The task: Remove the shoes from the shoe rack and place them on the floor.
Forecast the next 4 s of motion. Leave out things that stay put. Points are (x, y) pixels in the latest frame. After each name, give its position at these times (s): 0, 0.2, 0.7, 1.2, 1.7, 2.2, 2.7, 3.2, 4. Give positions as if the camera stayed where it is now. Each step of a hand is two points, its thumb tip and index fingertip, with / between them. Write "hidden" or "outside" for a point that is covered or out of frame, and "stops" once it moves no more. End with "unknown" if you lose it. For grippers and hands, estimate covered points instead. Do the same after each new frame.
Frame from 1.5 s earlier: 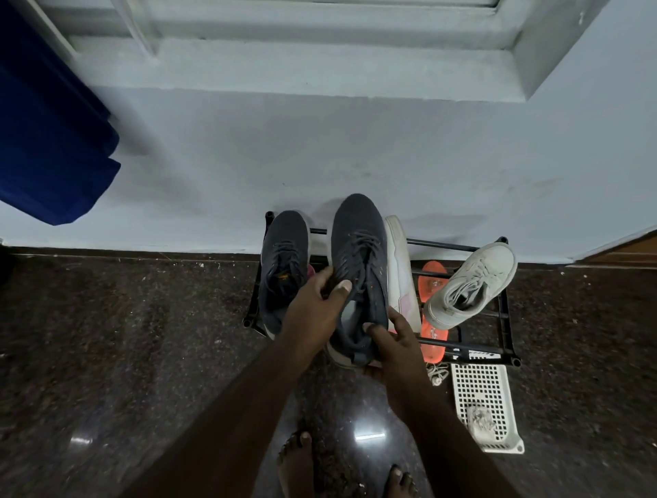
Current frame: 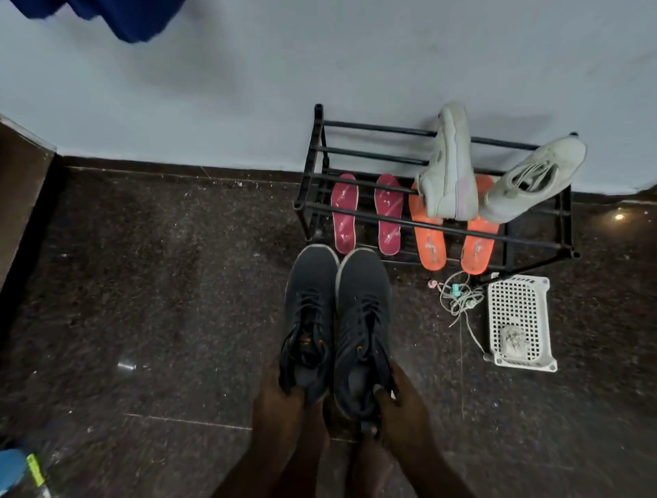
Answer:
dark grey sneaker: (309, 323) (305, 359) (304, 325) (325, 286) (326, 284) (325, 277) stops
dark grey sneaker: (362, 332) (350, 370) (334, 332) (354, 293) (356, 290) (365, 293) stops
left hand: (301, 382)/(293, 361) (299, 412)/(295, 401) (295, 362)/(299, 357) (318, 323)/(318, 321) (322, 317)/(311, 306) (326, 336)/(309, 311) (399, 272)/(383, 239) (450, 203)/(439, 203) (446, 190)/(438, 196)
right hand: (375, 389)/(379, 358) (360, 418)/(362, 391) (341, 368)/(341, 354) (361, 329)/(357, 316) (363, 322)/(364, 314) (350, 344)/(362, 322) (414, 269)/(425, 244) (474, 200)/(480, 182) (526, 183)/(535, 192)

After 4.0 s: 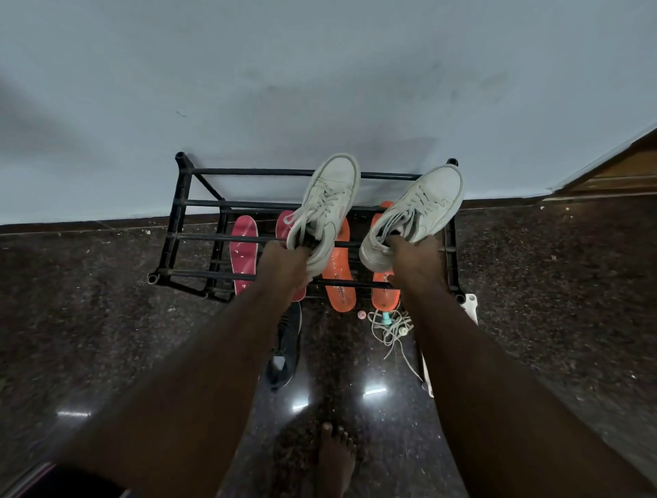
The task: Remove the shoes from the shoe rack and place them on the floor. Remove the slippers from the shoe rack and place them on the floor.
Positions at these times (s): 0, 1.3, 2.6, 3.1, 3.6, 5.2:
white sneaker: (324, 211) (285, 348) (314, 320) (314, 324) stops
white sneaker: (415, 216) (341, 357) (344, 324) (342, 327) (341, 338) (341, 338)
pink slipper insole: (243, 253) (243, 253) (243, 253) (243, 253) (248, 254) (300, 390)
pink slipper insole: (285, 228) (285, 228) (285, 228) (285, 228) (296, 251) (344, 435)
left hand: (310, 246)/(306, 251) (262, 445)/(261, 414) (312, 361)/(303, 343) (291, 348)/(290, 344) (243, 293)/(243, 295) (295, 480)/(295, 464)
right hand: (385, 233)/(406, 235) (317, 452)/(346, 411) (340, 362)/(346, 346) (334, 349)/(341, 340) (300, 284)/(301, 288) (349, 493)/(346, 495)

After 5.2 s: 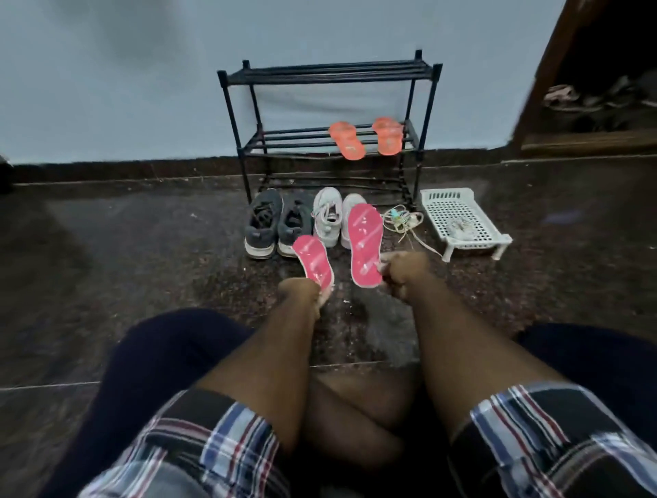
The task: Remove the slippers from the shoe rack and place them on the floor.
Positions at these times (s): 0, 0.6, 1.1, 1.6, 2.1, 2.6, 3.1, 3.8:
pink slipper insole: (314, 262) (317, 287) (319, 294) (321, 295) (325, 301) stops
pink slipper insole: (365, 244) (353, 295) (354, 298) (355, 296) stops
orange slipper insole: (347, 140) (347, 140) (347, 140) (347, 140) (347, 140) (349, 138) (350, 147) (364, 182)
orange slipper insole: (388, 136) (388, 136) (388, 136) (388, 136) (388, 136) (388, 136) (380, 149) (397, 184)
left hand: (313, 288)/(312, 280) (318, 314)/(319, 308) (296, 315)/(303, 322) (305, 318)/(297, 318) (352, 233)/(347, 238) (352, 157)/(351, 161) (352, 169)/(353, 173) (365, 218)/(361, 205)
right hand: (378, 271)/(374, 264) (368, 307)/(365, 298) (366, 311)/(364, 311) (373, 302)/(374, 307) (381, 231)/(382, 229) (395, 150)/(397, 155) (390, 163)/(390, 165) (416, 214)/(413, 200)

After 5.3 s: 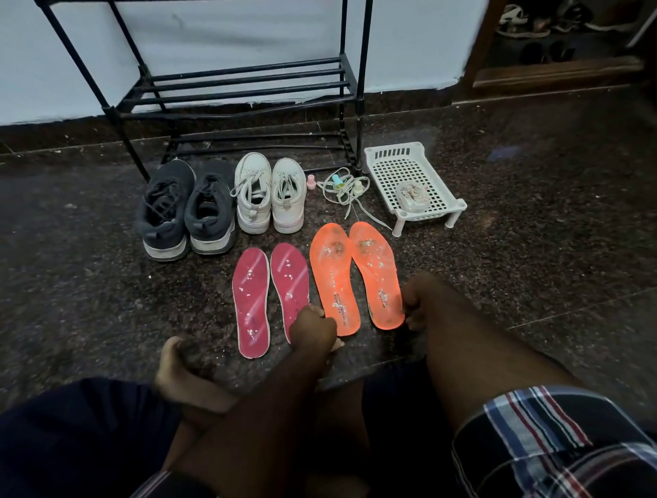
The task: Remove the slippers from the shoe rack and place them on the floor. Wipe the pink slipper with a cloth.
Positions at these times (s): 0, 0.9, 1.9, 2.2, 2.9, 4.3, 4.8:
pink slipper insole: (250, 302) (250, 302) (250, 302) (250, 302) (250, 302) (251, 297) (262, 273)
white plastic basket: (413, 185) (418, 191) (437, 254) (441, 249) stops
crumpled white cloth: (413, 193) (413, 193) (413, 193) (413, 193) (442, 262) (347, 239) (343, 214)
left hand: (326, 323)/(325, 316) (353, 280)/(351, 275) (307, 283)/(313, 281) (306, 291)/(313, 289) (290, 281)/(298, 278) (239, 294)/(244, 287) (245, 266)/(254, 259)
right hand: (403, 294)/(407, 288) (416, 237)/(422, 231) (453, 246)/(452, 245) (452, 258)/(453, 259) (436, 255)/(440, 249) (351, 243)/(340, 227) (347, 221)/(343, 203)

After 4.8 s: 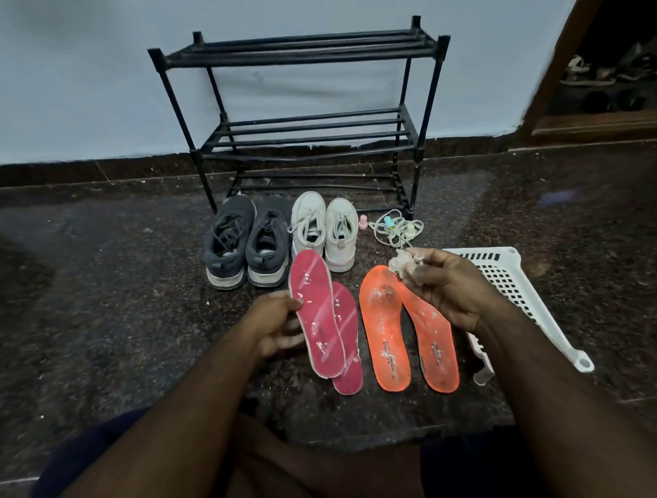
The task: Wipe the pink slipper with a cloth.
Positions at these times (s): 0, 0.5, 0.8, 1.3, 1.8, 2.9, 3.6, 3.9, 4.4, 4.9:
pink slipper insole: (316, 313) (336, 302) (340, 296) (346, 307) (341, 307) (330, 292) (318, 271) (307, 272) (307, 262) (304, 263)
crumpled white cloth: (403, 263) (375, 239) (368, 246) (343, 271) (349, 268) (336, 274) (320, 293) (322, 300) (323, 291) (322, 300)
left hand: (300, 305)/(309, 298) (310, 264)/(347, 274) (316, 262)/(358, 271) (334, 268)/(370, 274) (327, 267)/(366, 275) (321, 263)/(359, 266) (304, 256)/(347, 265) (292, 255)/(341, 261) (302, 254)/(340, 259) (299, 260)/(346, 268)
right hand: (409, 272)/(405, 253) (379, 250)/(374, 229) (381, 251)/(368, 236) (350, 277)/(344, 274) (359, 265)/(349, 261) (342, 270)/(336, 263) (323, 290)/(316, 284) (324, 297)/(316, 288) (327, 292)/(321, 279) (330, 300)/(319, 291)

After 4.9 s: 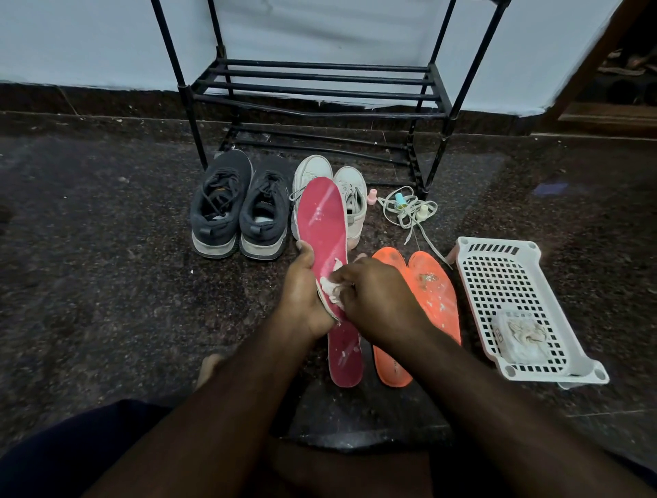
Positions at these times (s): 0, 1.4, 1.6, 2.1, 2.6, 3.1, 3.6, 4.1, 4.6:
pink slipper insole: (325, 246) (327, 243) (331, 248) (348, 242) (353, 265) (349, 264) (347, 287) (357, 294) (355, 299)
crumpled white cloth: (332, 286) (329, 298) (344, 267) (336, 286) (359, 257) (379, 237) (374, 231) (359, 249) (362, 252)
left hand: (306, 236)/(362, 251) (305, 233)/(360, 253) (311, 235)/(364, 248) (327, 244)/(368, 259) (338, 253)/(380, 260) (333, 243)/(371, 251) (330, 236)/(376, 254) (345, 248)/(387, 262) (348, 249)/(388, 264)
right hand: (343, 289)/(328, 276) (338, 300)/(325, 298) (359, 273)/(344, 266) (351, 288)/(336, 283) (376, 261)/(363, 256) (374, 241)/(371, 216) (376, 234)/(371, 216) (374, 250)/(364, 239) (370, 253)/(361, 245)

